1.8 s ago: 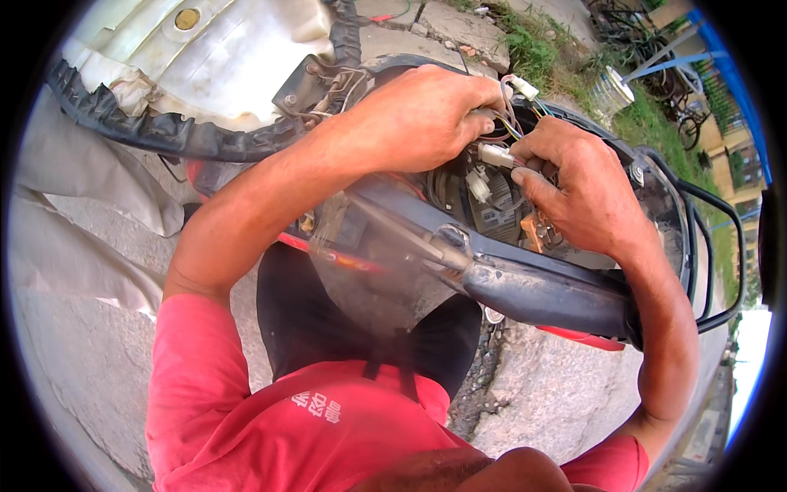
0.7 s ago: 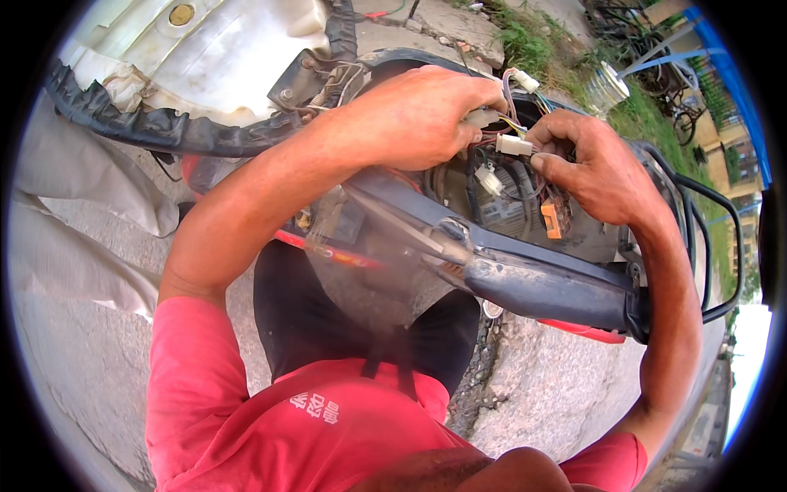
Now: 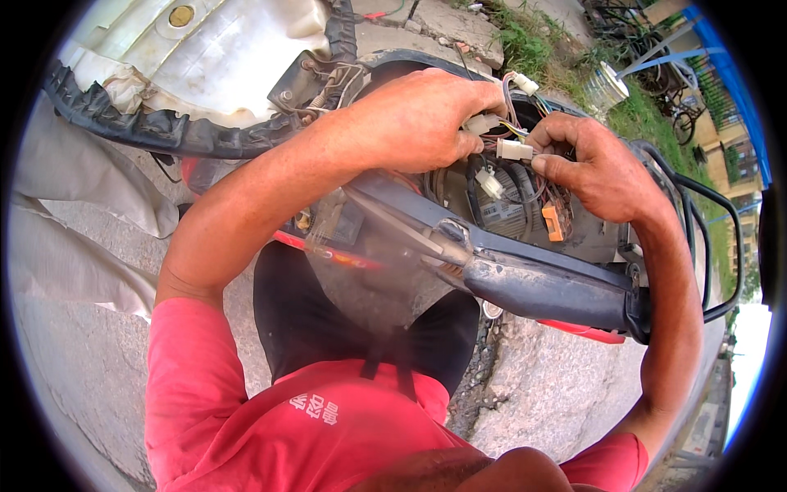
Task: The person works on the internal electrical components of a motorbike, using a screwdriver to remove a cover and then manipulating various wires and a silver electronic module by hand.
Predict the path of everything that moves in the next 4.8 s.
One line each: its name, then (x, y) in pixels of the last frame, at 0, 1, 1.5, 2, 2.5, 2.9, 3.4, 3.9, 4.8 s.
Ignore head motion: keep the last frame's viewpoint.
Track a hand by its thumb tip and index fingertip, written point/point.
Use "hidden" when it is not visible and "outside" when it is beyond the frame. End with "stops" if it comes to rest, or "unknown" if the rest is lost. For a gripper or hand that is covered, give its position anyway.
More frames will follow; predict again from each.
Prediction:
left hand: (470, 140)/(492, 112) (466, 134)/(489, 108) (466, 130)/(487, 103) (467, 129)/(490, 103) (469, 131)/(491, 105) (470, 120)/(487, 98) stops
right hand: (541, 167)/(539, 158) (547, 171)/(529, 161) (543, 167)/(535, 164) (548, 160)/(532, 154) (521, 165)/(528, 151) (527, 182)/(539, 175) (529, 176)/(531, 159) (527, 174)/(526, 157) (556, 205)/(570, 154)

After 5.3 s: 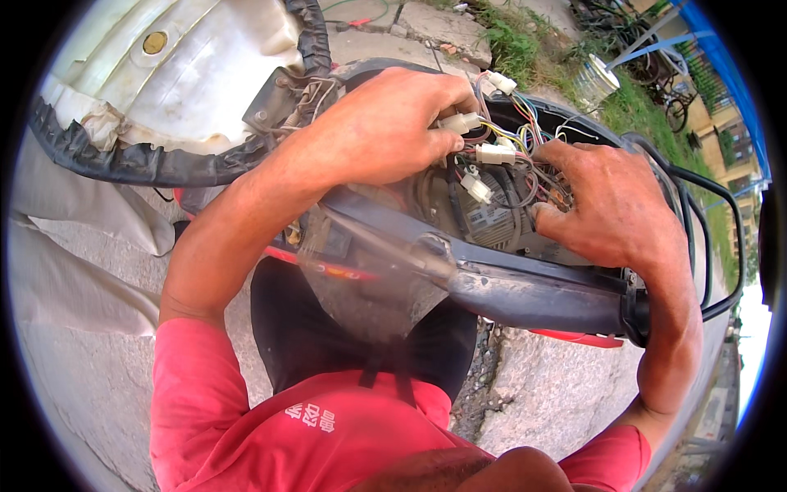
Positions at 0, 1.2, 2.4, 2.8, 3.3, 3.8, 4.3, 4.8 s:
wire bundle with white plastic connectors: (504, 143) (487, 143) (498, 162) (497, 170) (502, 164) (509, 156) (511, 154) (504, 143)
left hand: (452, 139)/(465, 107) (465, 143)/(461, 124) (465, 155)/(452, 133) (463, 153)/(458, 134) (464, 158)/(469, 139) (475, 142)/(477, 124) (482, 133)/(479, 107) (453, 108)/(454, 94)
right hand: (555, 210)/(552, 162) (483, 137)/(501, 142) (486, 139)/(493, 163) (478, 141)/(476, 158) (492, 134)/(483, 148) (494, 115)/(494, 138) (497, 116)/(488, 136) (516, 81)/(508, 111)

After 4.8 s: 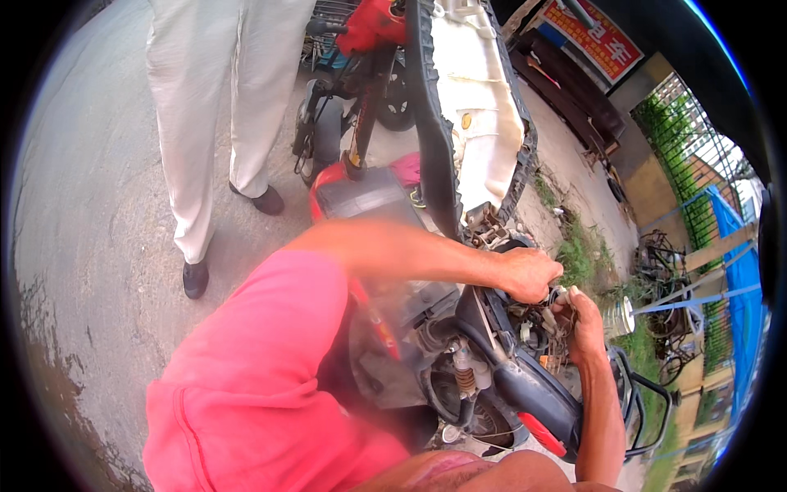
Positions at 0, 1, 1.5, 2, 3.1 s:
left hand: (539, 282)/(542, 275) (549, 281)/(552, 275) (547, 287)/(549, 283) (514, 317)/(509, 304) (469, 276)/(466, 266)
right hand: (576, 286)/(562, 299) (562, 304)/(560, 292) (571, 315)/(573, 299) (592, 308)/(595, 295) (533, 328)/(542, 313)

